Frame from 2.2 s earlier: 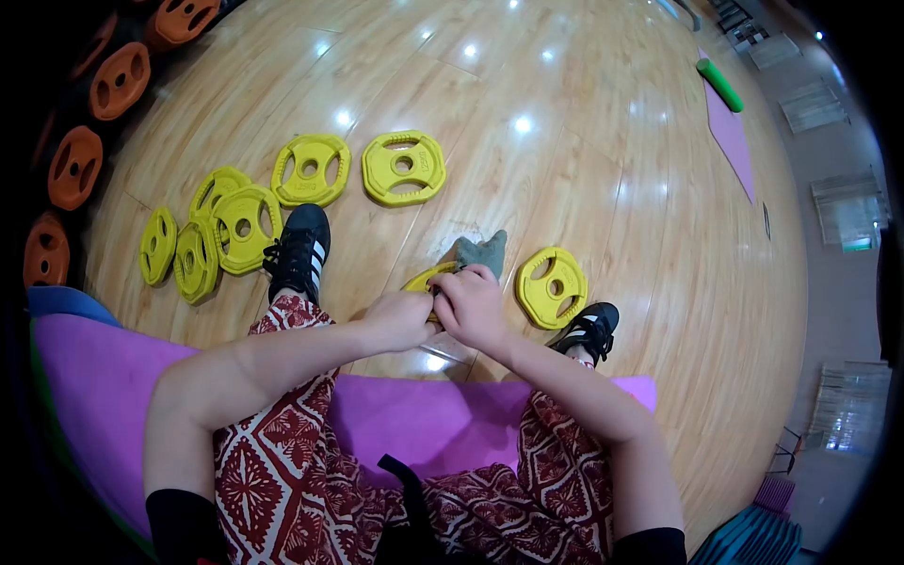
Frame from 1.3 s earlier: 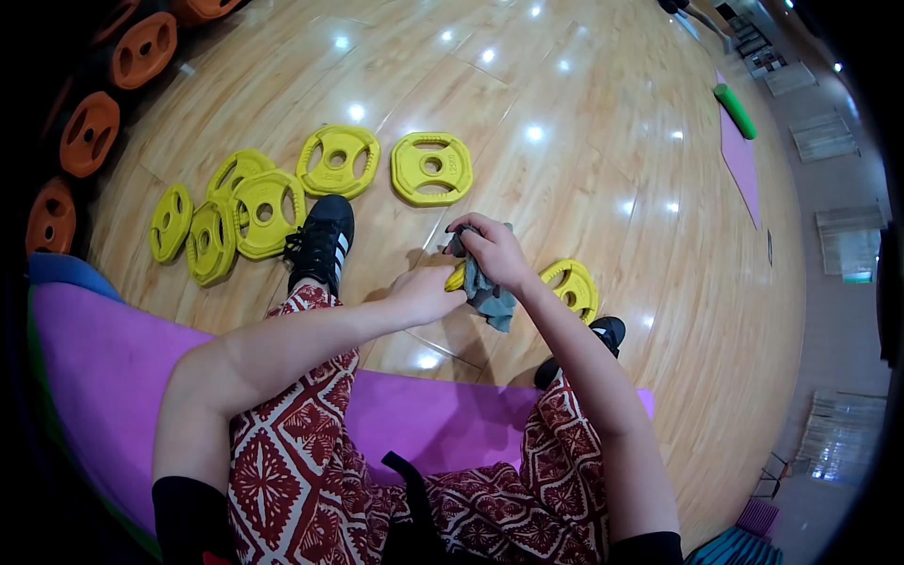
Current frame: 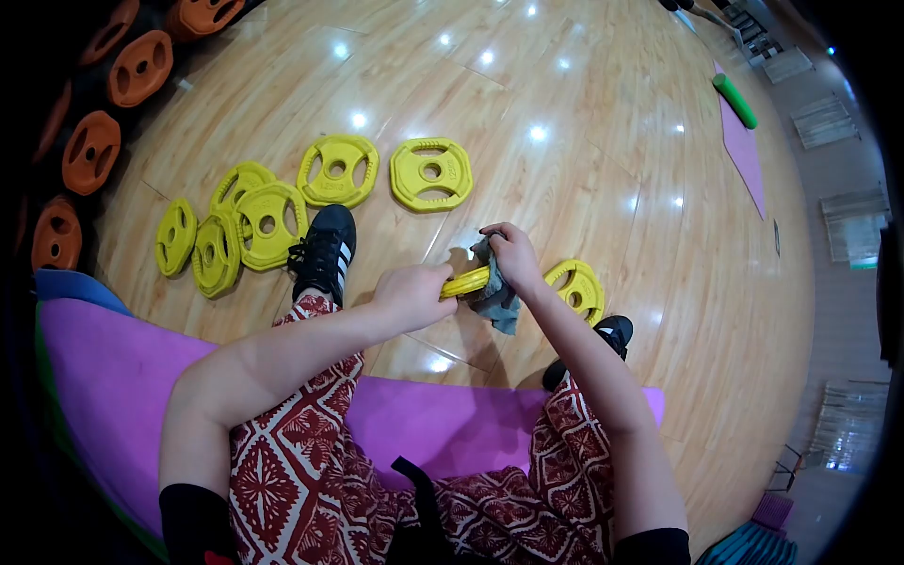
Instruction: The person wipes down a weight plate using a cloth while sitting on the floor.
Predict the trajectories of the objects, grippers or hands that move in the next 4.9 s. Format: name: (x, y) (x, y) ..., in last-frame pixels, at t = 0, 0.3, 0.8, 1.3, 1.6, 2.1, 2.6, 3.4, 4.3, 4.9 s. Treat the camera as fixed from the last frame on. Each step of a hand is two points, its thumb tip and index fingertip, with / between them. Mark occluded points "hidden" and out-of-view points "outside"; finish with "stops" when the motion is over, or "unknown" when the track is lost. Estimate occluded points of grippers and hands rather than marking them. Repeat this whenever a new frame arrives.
yellow weight plate: (465, 282) (463, 286) (452, 290) (444, 272) (456, 279) (446, 280) (432, 290) (445, 282) (429, 304) (439, 280)
gray-green cloth: (497, 290) (488, 288) (498, 263) (493, 286) (494, 289) (519, 279) (519, 285) (510, 280) (514, 285) (474, 283)
left hand: (453, 302)/(442, 284) (457, 314)/(449, 287) (456, 302)/(439, 287) (445, 293)/(431, 274) (454, 306)/(441, 283) (444, 295)/(428, 276) (437, 302)/(410, 285) (446, 302)/(426, 276) (440, 293)/(420, 281) (444, 297)/(417, 284)
right hand: (489, 239)/(479, 237) (485, 247)/(475, 234) (454, 250)/(446, 247) (464, 221)/(456, 220) (487, 238)/(474, 238) (473, 248)/(464, 242) (449, 265)/(449, 262) (466, 252)/(464, 248) (434, 271)/(422, 262) (472, 249)/(460, 253)

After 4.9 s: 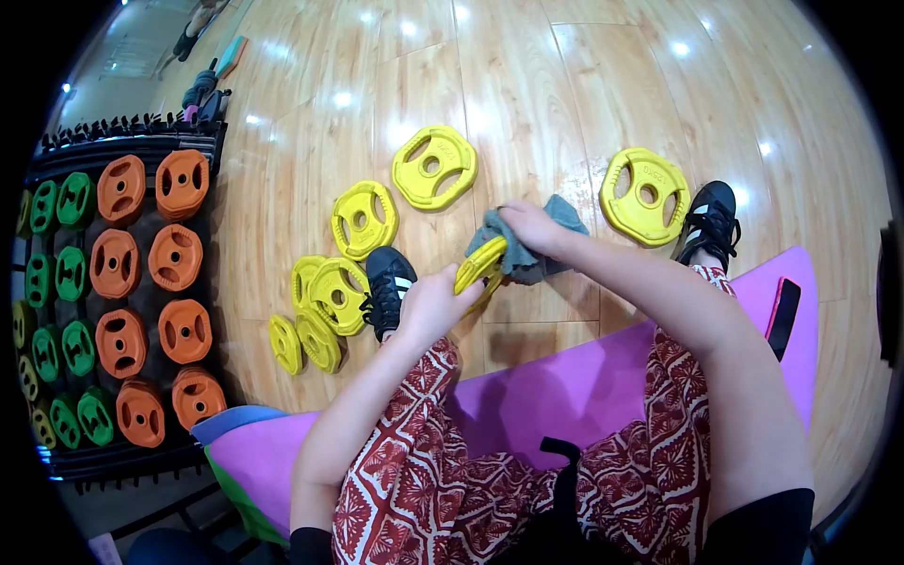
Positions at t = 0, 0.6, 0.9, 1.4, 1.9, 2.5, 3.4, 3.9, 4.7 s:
yellow weight plate: (480, 266) (480, 270) (500, 280) (491, 279) (467, 298) (475, 294) (490, 289) (488, 311) (493, 286)
gray-green cloth: (525, 243) (541, 234) (537, 235) (531, 228) (540, 231) (488, 226) (505, 235) (534, 235) (500, 231)
left hand: (481, 284)/(456, 284) (482, 286)/(464, 272) (496, 296)/(490, 276) (486, 298)/(474, 276) (478, 305)/(455, 295) (476, 308)/(470, 279) (484, 314)/(479, 302) (483, 309)/(471, 297) (479, 296)/(460, 299)
right hand: (499, 214)/(496, 223) (499, 247)/(493, 234) (518, 299)/(504, 252) (523, 280)/(509, 258) (487, 289)/(464, 271) (447, 314)/(431, 292) (487, 221)/(492, 225) (464, 286)/(471, 270) (484, 206)/(487, 215)

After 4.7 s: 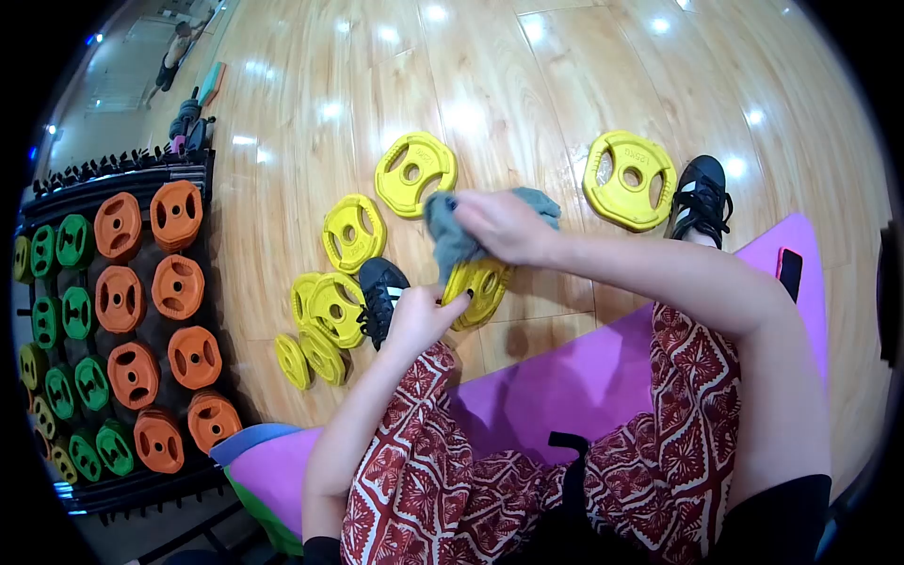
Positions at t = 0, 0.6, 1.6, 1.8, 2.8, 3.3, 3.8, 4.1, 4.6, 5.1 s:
yellow weight plate: (477, 288) (479, 294) (468, 293) (469, 291) (465, 292) (463, 306) (467, 286) (462, 307) (455, 307) (448, 306)
gray-green cloth: (477, 233) (491, 238) (502, 232) (500, 229) (487, 238) (489, 238) (492, 227) (485, 244) (484, 255) (485, 246)
left hand: (466, 299)/(449, 303) (475, 303)/(446, 315) (453, 314)/(448, 295) (451, 306)/(452, 291) (418, 294)/(445, 300) (426, 301)/(449, 308) (426, 297)/(448, 302) (426, 296)/(449, 300) (425, 294)/(449, 301) (419, 293)/(444, 299)
right hand: (458, 211)/(463, 218) (468, 215)/(469, 228) (431, 247)/(431, 240) (426, 228)/(432, 230) (458, 283)/(442, 263) (461, 306)/(440, 284) (473, 268)/(461, 245) (483, 321)/(457, 303) (493, 347)/(469, 331) (489, 325)/(466, 310)

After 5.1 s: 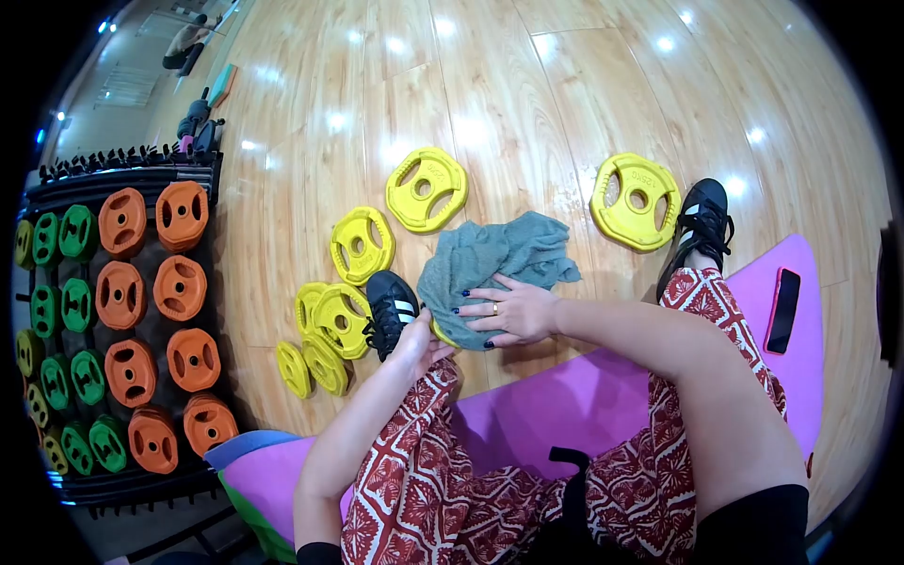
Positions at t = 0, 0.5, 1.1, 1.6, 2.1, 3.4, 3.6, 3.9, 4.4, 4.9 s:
yellow weight plate: (455, 322) (473, 301) (456, 310) (442, 317) (469, 304) (472, 302) (472, 302) (460, 328) (477, 306) (466, 313)
right hand: (495, 342)/(473, 326) (492, 294)/(477, 268) (502, 382)/(474, 361) (499, 334)/(467, 321) (487, 275)/(478, 251) (499, 359)/(469, 352) (490, 274)/(475, 252) (470, 345)/(452, 317) (477, 292)/(462, 266) (499, 352)/(478, 320)

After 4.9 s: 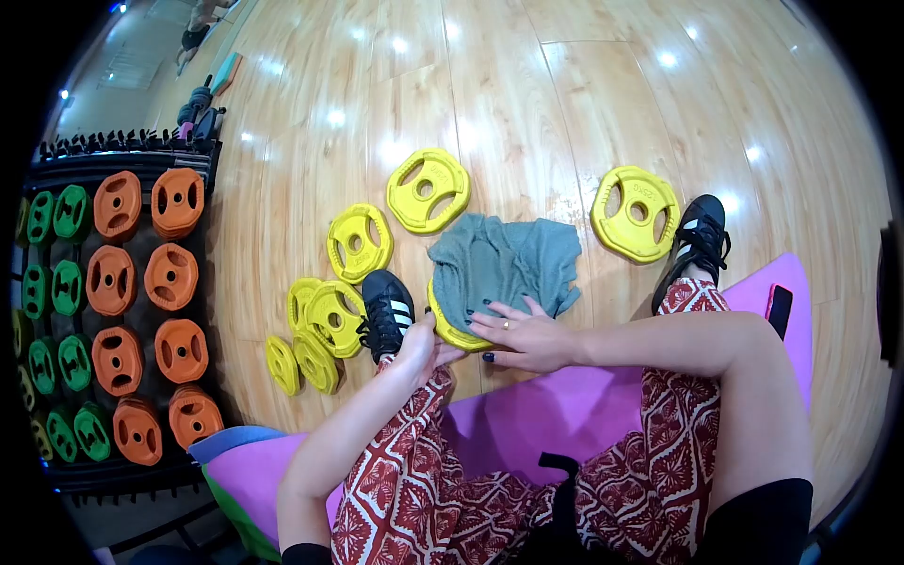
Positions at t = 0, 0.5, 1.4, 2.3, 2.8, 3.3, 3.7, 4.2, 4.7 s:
yellow weight plate: (463, 316) (470, 309) (446, 315) (497, 290) (494, 303) (484, 312) (478, 319) (482, 310) (481, 311)
gray-green cloth: (503, 268) (503, 262) (505, 280) (532, 237) (539, 220) (475, 274) (484, 257) (512, 243) (502, 244)
left hand: (432, 310)/(458, 317) (429, 308)/(454, 314) (427, 299)/(457, 311) (471, 317)/(454, 309) (435, 304)/(448, 269) (465, 340)/(466, 311) (448, 316)/(467, 321) (426, 296)/(467, 314) (418, 297)/(463, 314)
right hand: (496, 357)/(476, 324) (482, 300)/(465, 273) (478, 312)/(457, 281) (538, 209)/(533, 201) (553, 159)/(550, 160) (444, 329)/(426, 311) (467, 301)/(449, 273) (479, 284)/(465, 266) (484, 293)/(465, 267)

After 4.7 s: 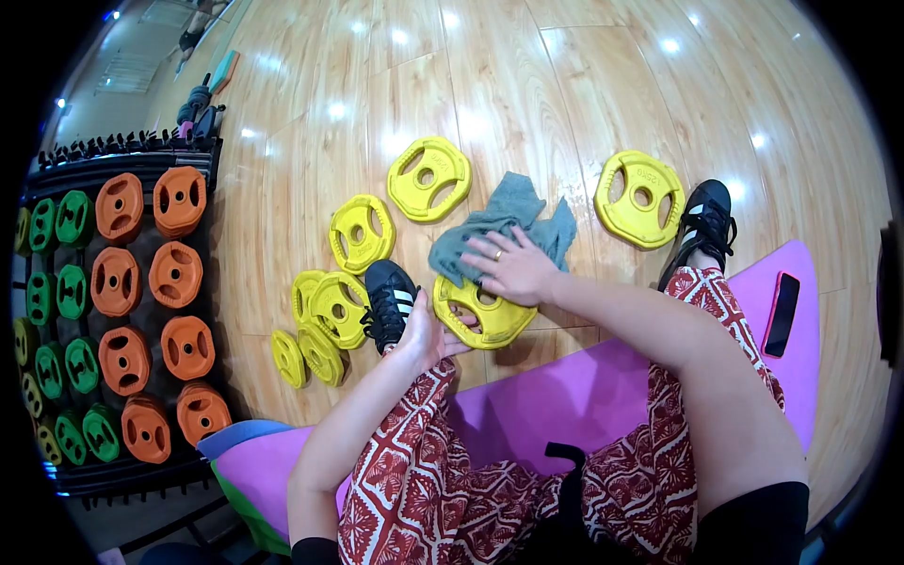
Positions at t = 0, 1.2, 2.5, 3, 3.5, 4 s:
yellow weight plate: (484, 299) (484, 296) (476, 268) (483, 295) (477, 297) (466, 300)
gray-green cloth: (504, 232) (514, 216) (499, 302) (544, 227) (542, 272) (499, 297)
left hand: (421, 286)/(466, 302) (422, 285)/(463, 297) (425, 285)/(464, 292) (458, 300)/(466, 305) stops
right hand: (487, 281)/(468, 255) (501, 270)/(488, 240) (486, 381)/(474, 369) (529, 241)/(527, 232) (537, 355)/(514, 334) (503, 340)/(490, 332)

